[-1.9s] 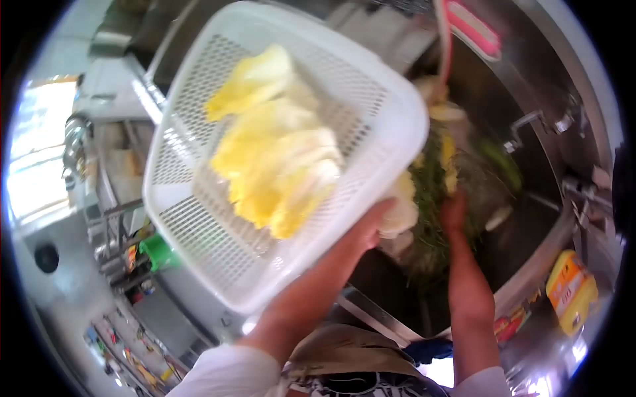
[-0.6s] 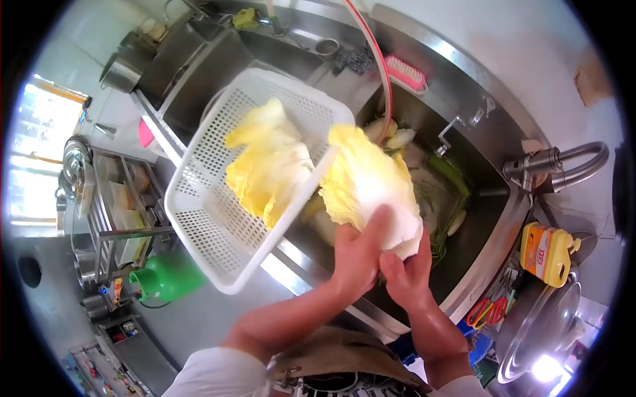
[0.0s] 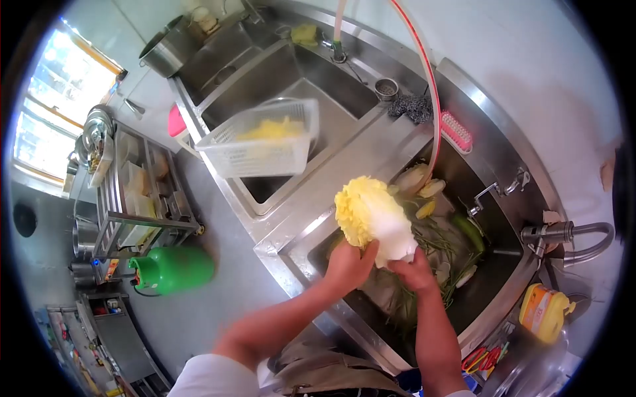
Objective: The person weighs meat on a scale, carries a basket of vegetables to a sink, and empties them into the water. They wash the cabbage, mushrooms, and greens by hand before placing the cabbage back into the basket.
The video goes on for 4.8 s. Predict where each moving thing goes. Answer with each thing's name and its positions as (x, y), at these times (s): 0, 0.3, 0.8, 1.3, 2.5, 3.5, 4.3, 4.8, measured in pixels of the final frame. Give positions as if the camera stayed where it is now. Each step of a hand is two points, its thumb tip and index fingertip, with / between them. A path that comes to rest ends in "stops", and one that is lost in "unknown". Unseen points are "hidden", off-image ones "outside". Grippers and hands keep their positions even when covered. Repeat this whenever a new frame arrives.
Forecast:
white plastic colander basket: (262, 139) (262, 139) (287, 128) (263, 155) (308, 237) (296, 226) stops
bunch of large napa cabbage leaves: (375, 220) (386, 238) (426, 251) (446, 278) (354, 250) stops
handful of pale napa cabbage leaves: hidden hidden hidden hidden hidden hidden (369, 285) (378, 275)
left hand: (376, 244)/(371, 239) (381, 262)/(371, 260) (269, 159)/(269, 163) (188, 186)/(198, 177) (219, 192)/(223, 187) (387, 301)/(381, 293) (385, 269)/(387, 268) (371, 261)/(366, 257)
right hand: (391, 261)/(392, 237) (391, 262)/(393, 249) (422, 275)/(424, 261) (441, 306)/(441, 290) (435, 278)/(437, 273) (372, 276)/(378, 268) (383, 262)/(380, 258) (398, 260)/(396, 262)

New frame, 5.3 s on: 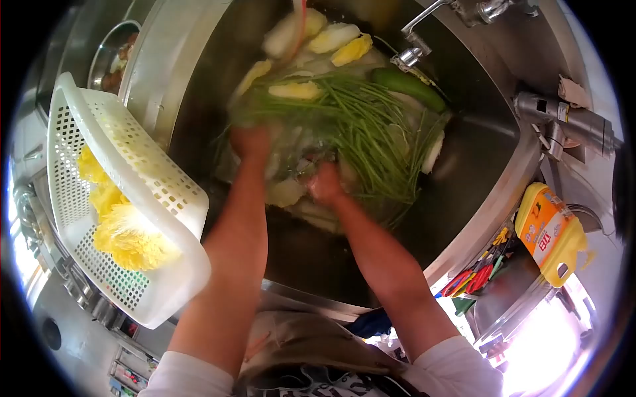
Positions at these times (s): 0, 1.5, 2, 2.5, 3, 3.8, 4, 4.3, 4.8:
handful of pale napa cabbage leaves: (288, 191) (328, 204) (108, 234) (123, 203) stops
bunch of small napa cabbage leaves: hidden hidden hidden hidden (290, 192) (280, 183) (271, 181) (263, 177) (252, 178)
left hand: (266, 124)/(243, 115) (340, 226)/(333, 208) (128, 310)/(106, 271) (308, 243)/(317, 217) (294, 183)/(288, 171) (287, 164)/(287, 164) (275, 165)/(272, 166) (265, 162)/(261, 161) (261, 164)/(256, 161)
right hand: (305, 174)/(310, 163) (361, 173)/(334, 172) (280, 146)/(285, 144) (311, 178)/(313, 176) (280, 98)/(288, 92) (288, 170)/(285, 174) (283, 130)/(289, 125) (272, 160)/(275, 150) (260, 146)/(256, 148)

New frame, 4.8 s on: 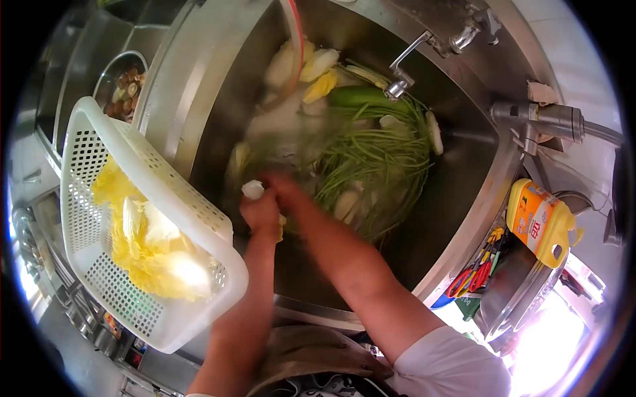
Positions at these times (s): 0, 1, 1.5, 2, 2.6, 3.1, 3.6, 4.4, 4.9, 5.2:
bunch of small napa cabbage leaves: (262, 204) (258, 202) (279, 189) (280, 204) (278, 194) (312, 201) (310, 204) (309, 206) (331, 222) (327, 226)
left hand: (270, 190)/(264, 188) (263, 185)/(258, 179) (281, 192)/(268, 176) (286, 198)/(283, 188) (281, 196)/(275, 185) (314, 209)/(308, 185) (309, 202)/(307, 190) (312, 201)/(307, 186) (330, 222)/(320, 202) (327, 226)/(322, 206)
right hand: (264, 175)/(260, 177) (289, 168)/(294, 171) (285, 172)/(291, 172) (278, 181)/(280, 174) (325, 206)/(324, 199) (317, 197)/(323, 198) (422, 125)/(423, 118) (392, 167)/(398, 160) (406, 183)/(407, 185) (395, 183)/(396, 177)

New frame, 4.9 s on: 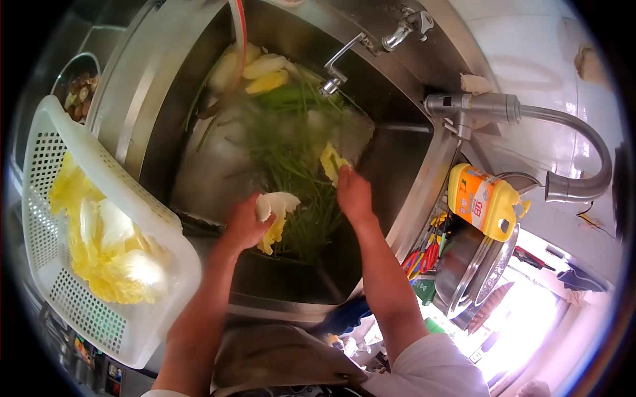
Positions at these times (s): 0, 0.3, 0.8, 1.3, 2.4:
bunch of small napa cabbage leaves: (274, 216) (270, 221) (269, 213) (256, 207) (280, 238)
left hand: (273, 216)/(262, 198) (271, 220)/(264, 202) (268, 215)/(264, 200) (255, 204)/(248, 191) (285, 241)/(277, 226)
right hand: (344, 174)/(345, 177) (334, 177)/(335, 171) (289, 212)/(276, 203) (285, 148)/(289, 139) (337, 188)/(343, 182)

